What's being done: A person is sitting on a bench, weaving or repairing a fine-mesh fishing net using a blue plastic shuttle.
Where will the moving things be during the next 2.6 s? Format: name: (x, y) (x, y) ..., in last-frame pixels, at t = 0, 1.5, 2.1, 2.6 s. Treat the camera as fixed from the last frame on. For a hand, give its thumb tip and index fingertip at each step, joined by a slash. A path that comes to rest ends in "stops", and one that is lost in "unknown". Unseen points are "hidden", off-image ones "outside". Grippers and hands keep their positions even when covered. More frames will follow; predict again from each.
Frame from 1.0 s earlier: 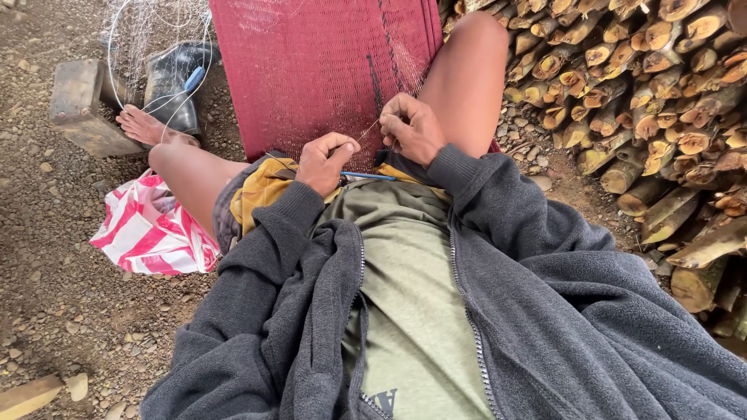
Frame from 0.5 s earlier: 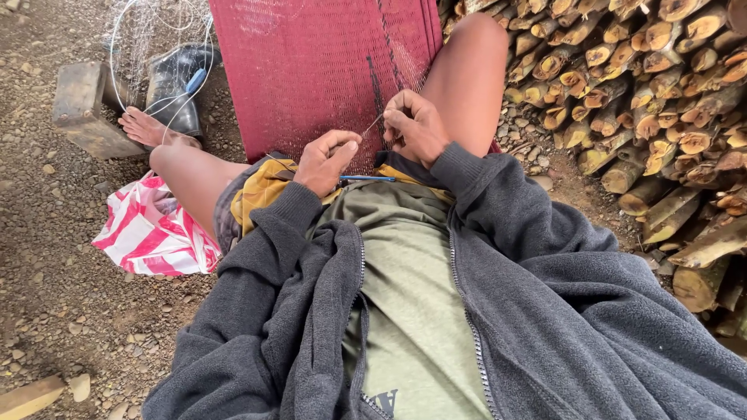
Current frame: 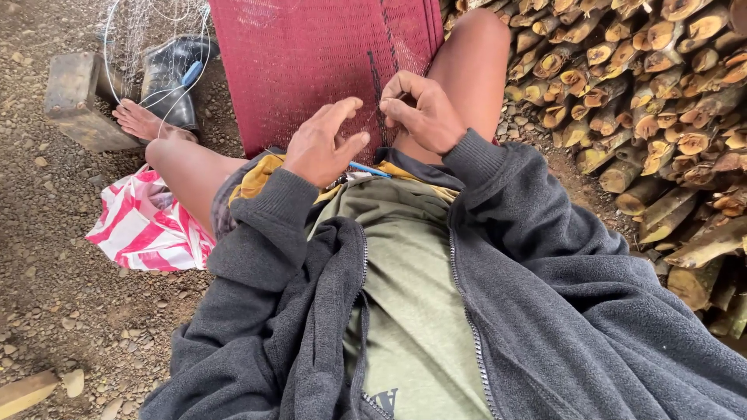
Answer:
thin clear fishing line: (378, 111) (359, 110) (355, 115) (340, 118)
left hand: (365, 136)/(361, 103) (350, 106)/(358, 106) (354, 103)/(360, 102) (288, 118)/(296, 115)
right hand: (380, 102)/(388, 108) (370, 100)/(361, 105) (349, 126)/(346, 134) (358, 108)/(349, 120)

